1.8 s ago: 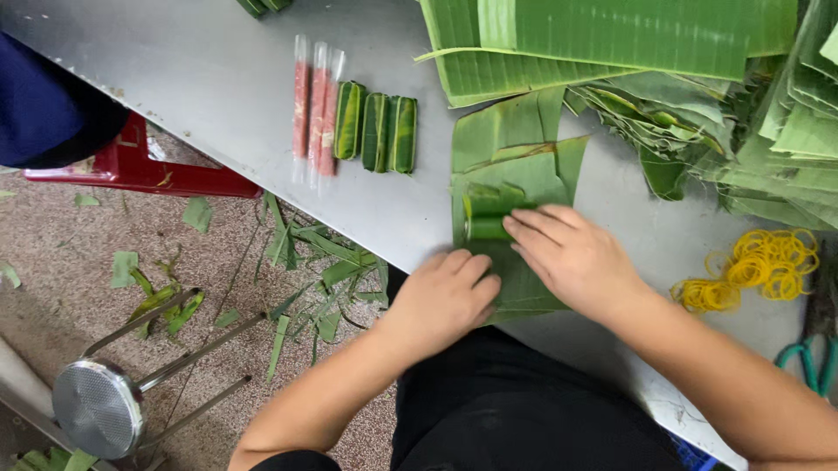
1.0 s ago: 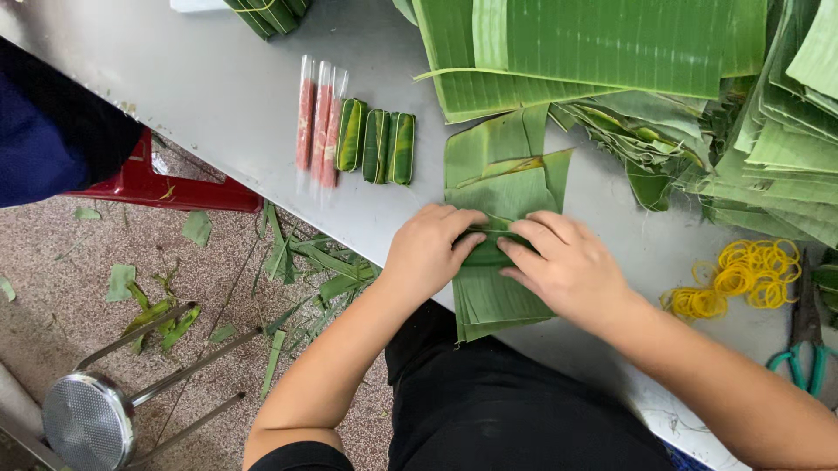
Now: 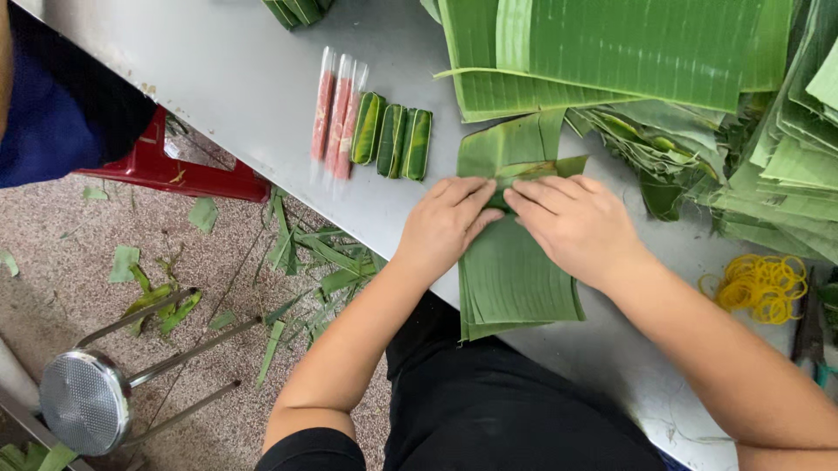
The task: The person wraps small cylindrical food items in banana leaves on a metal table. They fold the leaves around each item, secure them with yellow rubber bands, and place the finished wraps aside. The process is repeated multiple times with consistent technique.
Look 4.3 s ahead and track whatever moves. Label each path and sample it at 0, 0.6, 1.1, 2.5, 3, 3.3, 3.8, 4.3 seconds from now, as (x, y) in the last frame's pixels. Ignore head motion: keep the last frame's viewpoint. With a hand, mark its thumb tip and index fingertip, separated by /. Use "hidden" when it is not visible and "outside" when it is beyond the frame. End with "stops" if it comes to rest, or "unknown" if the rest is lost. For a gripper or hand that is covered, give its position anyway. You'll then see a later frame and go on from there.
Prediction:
banana leaf roll: (501, 196) (526, 270) (560, 306) (555, 312) (554, 308) (560, 318) (511, 306) (524, 308)
yellow rubber band: hidden hidden hidden hidden hidden (685, 273) (552, 287) (554, 265)
left hand: (495, 211)/(492, 179) (522, 285)/(534, 249) (531, 355)/(543, 250) (526, 342)/(568, 281) (545, 353)/(550, 266) (552, 371)/(555, 266) (506, 369)/(519, 257) (510, 346)/(505, 258)
right hand: (524, 213)/(511, 190) (551, 279)/(550, 220) (561, 349)/(567, 275) (571, 295)/(554, 284) (690, 282)/(697, 268) (693, 278)/(705, 276) (538, 286)/(535, 267) (581, 294)/(560, 286)

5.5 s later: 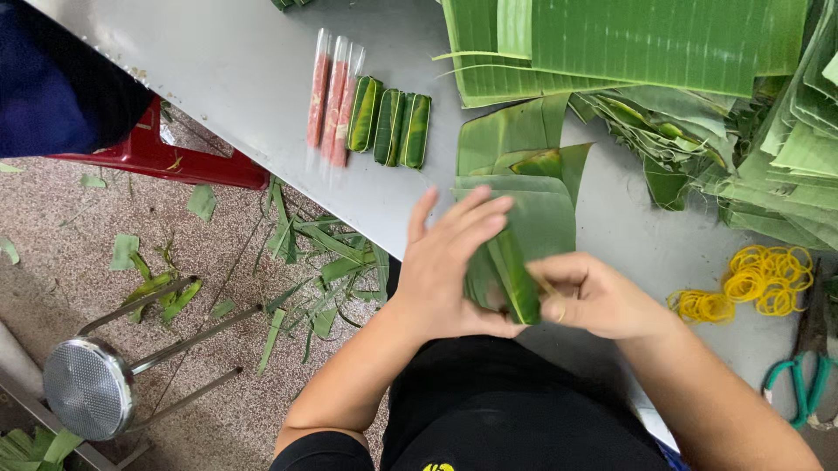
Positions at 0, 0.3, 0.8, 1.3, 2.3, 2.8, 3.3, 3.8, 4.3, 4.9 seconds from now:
banana leaf roll: (513, 272) (520, 272) (455, 234) (372, 111) (363, 105) stops
banana leaf wrapper: (642, 41) (642, 41) (642, 41) (645, 37) (519, 175) (518, 195) (341, 146) (464, 196) (469, 185) (513, 234)
yellow rubber band: (540, 283) (538, 277) (458, 238) hidden hidden hidden hidden hidden hidden hidden
left hand: (527, 311)/(488, 224) (521, 317)/(516, 212) (456, 282)/(446, 184) (370, 170)/(363, 125) (487, 244)/(491, 199) (454, 194)/(452, 167) (319, 142)/(351, 118) (436, 190)/(433, 166) (430, 194)/(444, 176) (477, 228)/(479, 206)
right hand: (532, 304)/(499, 264) (533, 303)/(517, 260) (551, 196)/(548, 187) (579, 64)/(594, 16) (551, 227)/(544, 210) (542, 263)/(535, 249) (578, 280)/(563, 291) (533, 244)/(526, 235) (513, 265)/(513, 259) (518, 257)/(503, 239)

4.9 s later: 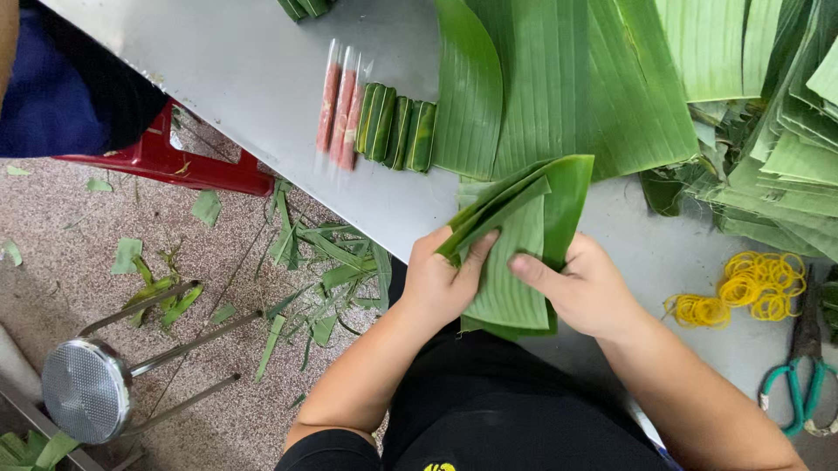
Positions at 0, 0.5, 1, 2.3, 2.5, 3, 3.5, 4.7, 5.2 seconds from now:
banana leaf wrapper: (517, 245) (406, 194) (142, 245) (540, 231) (509, 295) (527, 331) (522, 256) stops
pink meat stick in plastic: (327, 106) (327, 106) (327, 106) (327, 106) (327, 106) (327, 106) (333, 113) (535, 285) (542, 276)
left hand: (482, 238)/(484, 217) (365, 190)/(401, 160) (108, 258)/(120, 200) (507, 260)/(530, 252) (471, 246)/(508, 246) (534, 342)/(525, 331) (319, 112)/(310, 104) (488, 280)/(476, 287) (511, 313)/(507, 283)
right hand: (522, 267)/(507, 249) (492, 273)/(493, 282) (458, 309)/(445, 270) (537, 230)/(516, 209) (520, 362)/(488, 311) (534, 295)/(561, 295) (519, 304)/(496, 279) (561, 290)/(574, 310) (544, 314)/(540, 284)

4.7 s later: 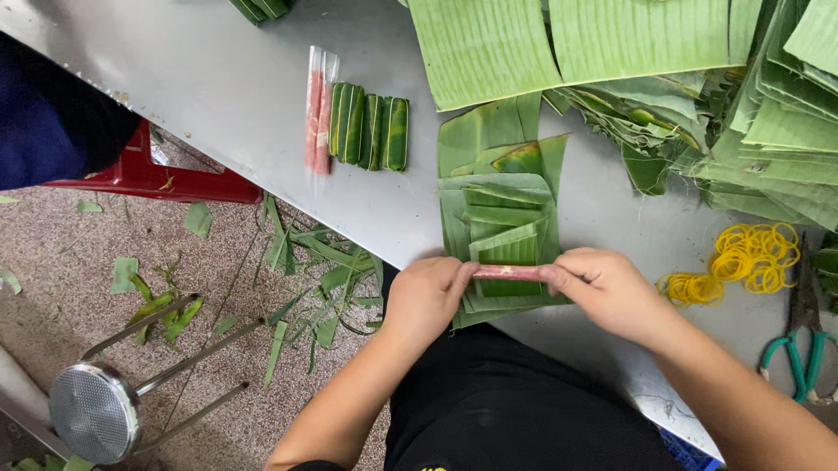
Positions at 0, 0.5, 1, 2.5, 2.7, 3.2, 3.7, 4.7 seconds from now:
banana leaf wrapper: (505, 249) (506, 247) (505, 235) (508, 251) (508, 258) (506, 236) (490, 198) (519, 287)
left hand: (472, 269)/(462, 277) (495, 301)/(488, 271) (496, 276)/(496, 246) (500, 267)/(503, 252) (498, 285)/(497, 257) (493, 255)/(493, 231) (485, 220)/(483, 172) (506, 324)/(510, 223)
right hand: (545, 274)/(561, 292) (528, 299)/(522, 269) (523, 271)/(519, 243) (522, 281)/(518, 252) (520, 281)/(517, 249) (514, 254)/(506, 222) (503, 218)/(499, 179) (519, 339)/(520, 266)

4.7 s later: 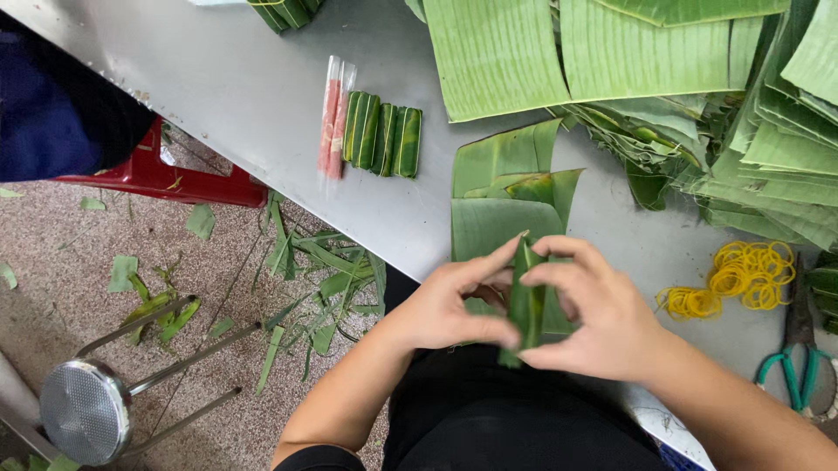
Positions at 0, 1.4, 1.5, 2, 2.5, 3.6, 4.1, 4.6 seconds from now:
banana leaf wrapper: (525, 298) (545, 326) (552, 317) (556, 326) (577, 313) (535, 318) (494, 248) (508, 286)
yellow rubber band: hidden hidden hidden hidden (704, 273) (548, 272) (496, 277) (542, 261)
left hand: (512, 334)/(519, 235) (526, 368)/(550, 280) (533, 362)/(562, 275) (542, 367)/(558, 285) (562, 361)/(571, 263) (520, 362)/(524, 263) (483, 266)/(514, 226) (540, 325)/(499, 236)
right hand: (523, 349)/(527, 278) (557, 288)/(539, 281) (565, 290)/(548, 281) (738, 277)/(757, 274) (723, 286)/(727, 281) (570, 266)/(558, 270) (520, 320)/(520, 291) (547, 287)/(526, 235)

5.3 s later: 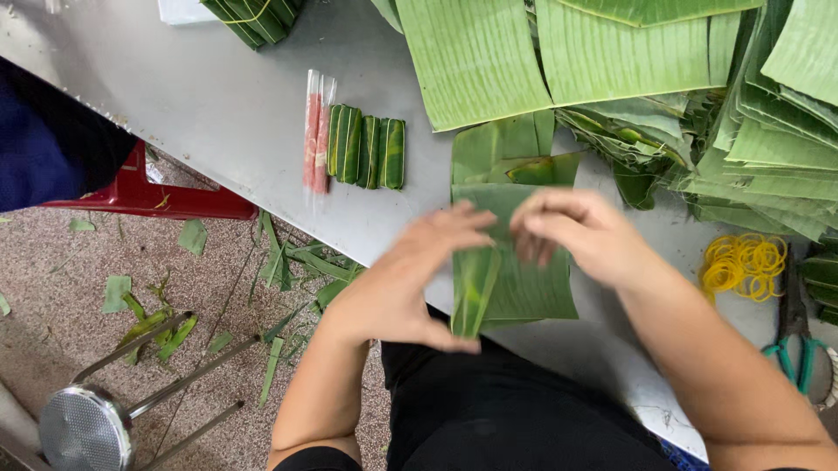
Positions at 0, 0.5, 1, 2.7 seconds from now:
banana leaf wrapper: (474, 288) (368, 143) hidden hidden
large banana leaf: (652, 10) hidden hidden (384, 186)
left hand: (467, 339)/(481, 234) (381, 186)/(398, 139) (392, 61)/(431, 19) (411, 257)/(393, 217)

